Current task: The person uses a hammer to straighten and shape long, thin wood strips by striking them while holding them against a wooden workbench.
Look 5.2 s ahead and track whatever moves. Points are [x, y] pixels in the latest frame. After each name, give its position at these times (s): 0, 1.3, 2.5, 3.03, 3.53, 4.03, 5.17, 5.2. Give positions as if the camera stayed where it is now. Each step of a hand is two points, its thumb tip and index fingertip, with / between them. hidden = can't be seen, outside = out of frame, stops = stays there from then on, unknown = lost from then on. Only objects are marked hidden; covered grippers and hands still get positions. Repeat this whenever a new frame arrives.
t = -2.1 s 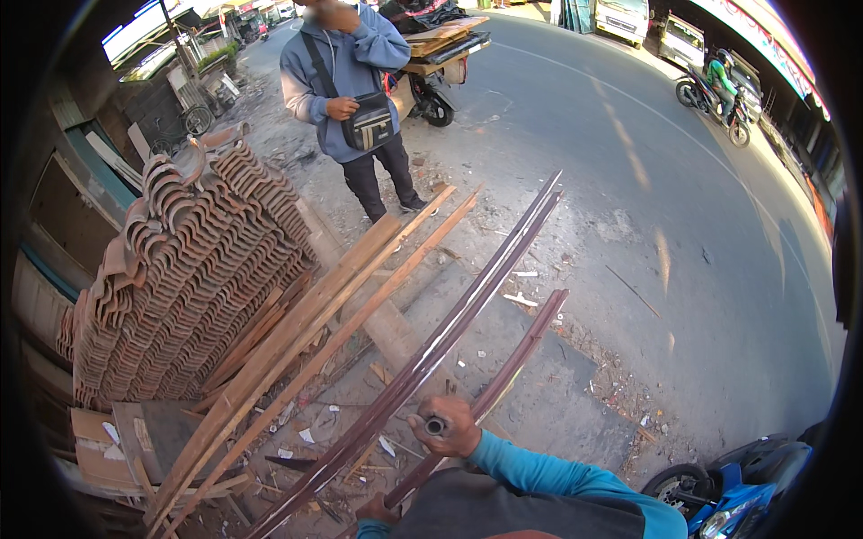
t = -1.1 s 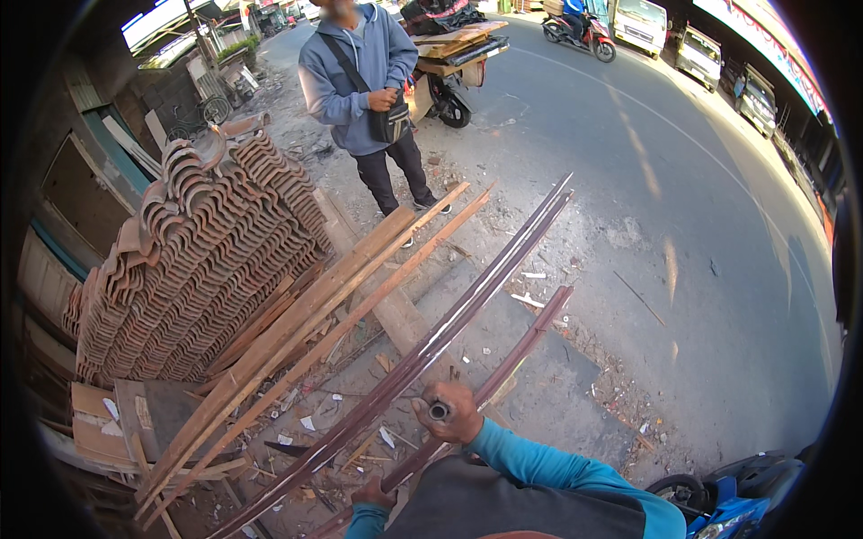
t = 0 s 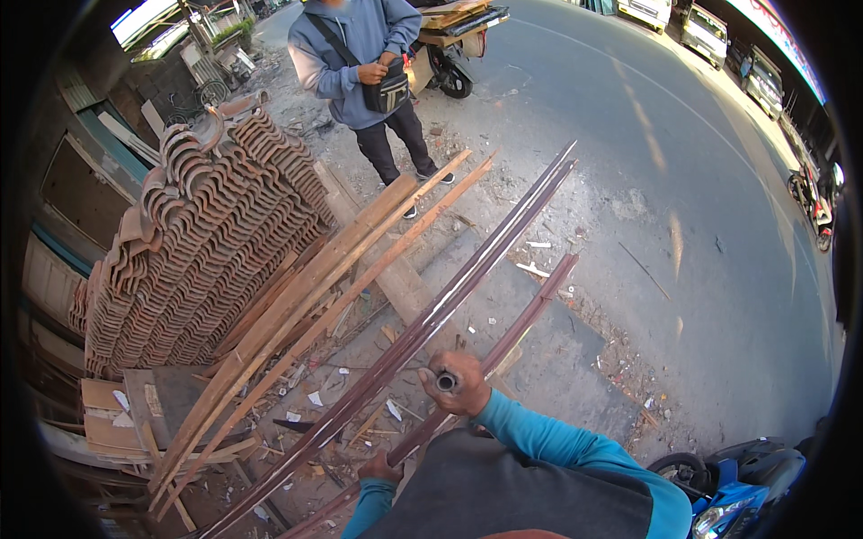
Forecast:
hammer with metal pipe handle: [446, 381] [456, 372] [465, 363] [460, 365] [452, 371] [451, 373] [459, 363] [459, 363]
shorter maroon wood strip: [496, 356] [503, 347] [510, 340] [508, 340] [502, 347] stops
right hand: [420, 375]/[435, 374] [426, 366]/[441, 366] [438, 357]/[448, 358] [432, 359]/[445, 361] [428, 365]/[438, 366] [426, 368]/[436, 369] [432, 358]/[445, 359] [433, 357]/[446, 359]

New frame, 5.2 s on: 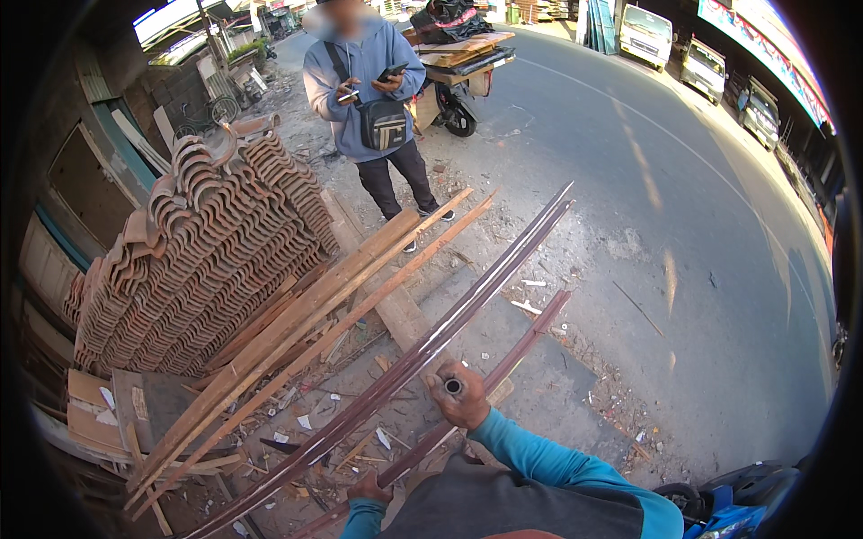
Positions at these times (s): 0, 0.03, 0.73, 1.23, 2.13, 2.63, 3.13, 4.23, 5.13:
hammer with metal pipe handle: [453, 385] [453, 385] [448, 393] [457, 390] [433, 409] [431, 403] [438, 388] [413, 364] [419, 357]
shorter maroon wood strip: [495, 377] [495, 377] [492, 381] [499, 373] [507, 378] [500, 376] [495, 377] [475, 394] [479, 393]
left hand: [391, 484]/[378, 479] [391, 484]/[378, 480] [391, 484]/[378, 479] [391, 485]/[378, 477] [405, 479]/[399, 468] [400, 479]/[394, 468] [393, 479]/[393, 467] [389, 486]/[378, 477] [388, 485]/[380, 477]
right hand: [428, 380]/[439, 381] [429, 379]/[441, 381] [422, 386]/[434, 387] [431, 384]/[443, 387] [415, 392]/[423, 398] [413, 389]/[421, 395] [416, 378]/[428, 381] [396, 363]/[412, 363] [401, 354]/[416, 358]

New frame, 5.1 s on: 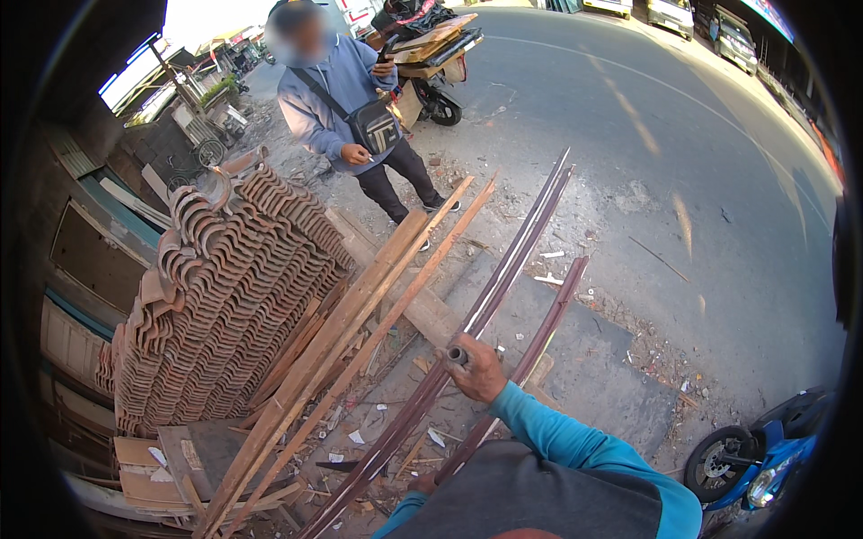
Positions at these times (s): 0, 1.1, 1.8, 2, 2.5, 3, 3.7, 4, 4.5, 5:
hammer with metal pipe handle: [457, 354] [460, 353] [462, 350] [464, 350] [465, 349] [464, 349] [480, 346] [491, 345] [485, 346] [468, 344]
left hand: [449, 483]/[440, 476] [452, 483]/[439, 477] [454, 483]/[440, 476] [454, 482]/[441, 476] [452, 482]/[440, 476] [450, 482]/[439, 471] [442, 366]/[403, 305] [449, 155]/[367, 52] [451, 387]/[445, 376] [417, 338]/[374, 280]
right hand: [439, 355]/[454, 356] [442, 356]/[456, 353] [446, 352]/[458, 350] [447, 351]/[459, 351] [446, 351]/[464, 354] [446, 350]/[464, 354] [460, 347]/[471, 347] [470, 342]/[482, 347] [463, 346]/[477, 348] [448, 345]/[463, 345]

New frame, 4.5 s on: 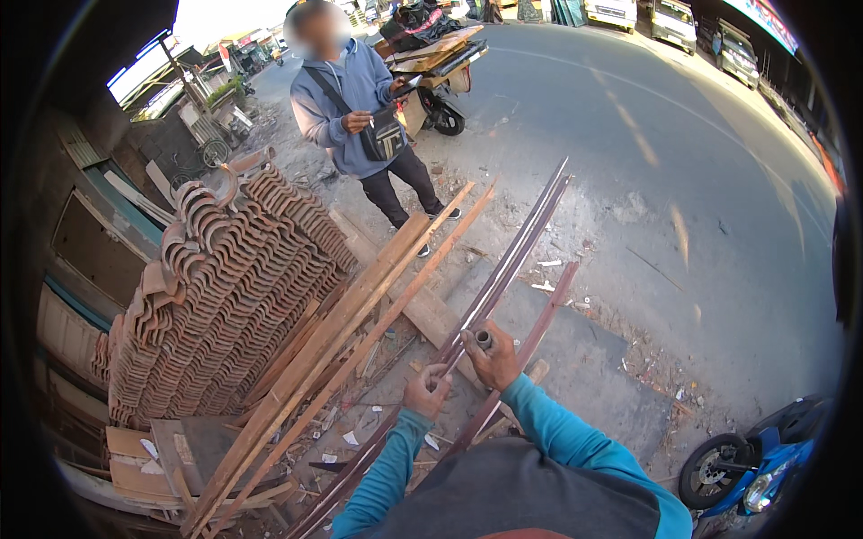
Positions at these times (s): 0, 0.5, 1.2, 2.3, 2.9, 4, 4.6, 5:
hammer with metal pipe handle: [483, 338] [466, 336] [478, 338] [484, 335] [489, 339] [492, 343] [483, 337] [457, 327]
left hand: [449, 380]/[443, 370] [420, 321]/[382, 267] [446, 373]/[439, 358] [428, 457]/[413, 453] [422, 480]/[407, 481] [412, 496]/[401, 504] [411, 491]/[405, 499] [418, 491]/[412, 500]
right hand: [462, 337]/[476, 340] [448, 336]/[462, 337] [459, 336]/[473, 338] [463, 333]/[477, 340] [467, 335]/[480, 342] [468, 336]/[482, 342] [462, 334]/[476, 341] [439, 328]/[453, 330]

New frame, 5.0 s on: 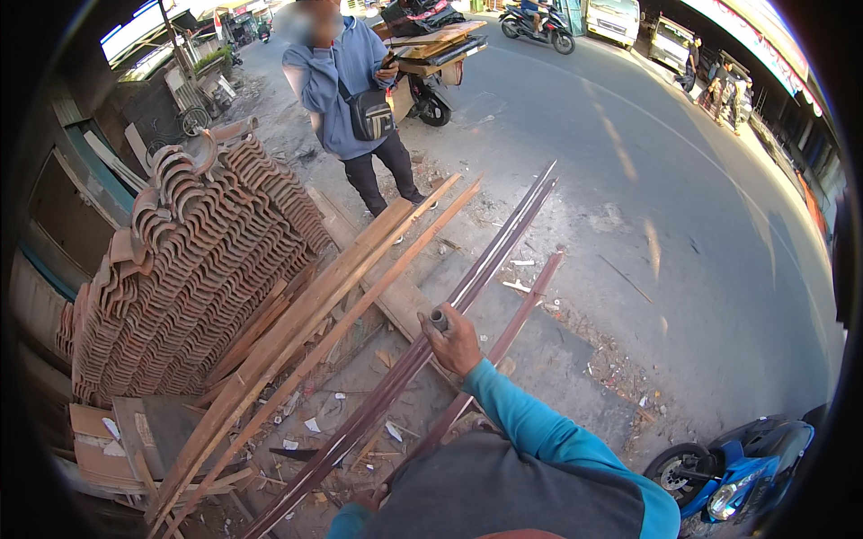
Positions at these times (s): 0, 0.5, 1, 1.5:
hammer with metal pipe handle: [438, 318] [432, 314] [449, 321] [455, 325]
right hand: [420, 318]/[434, 321] [414, 315]/[429, 317] [430, 318]/[446, 326] [436, 322]/[451, 331]

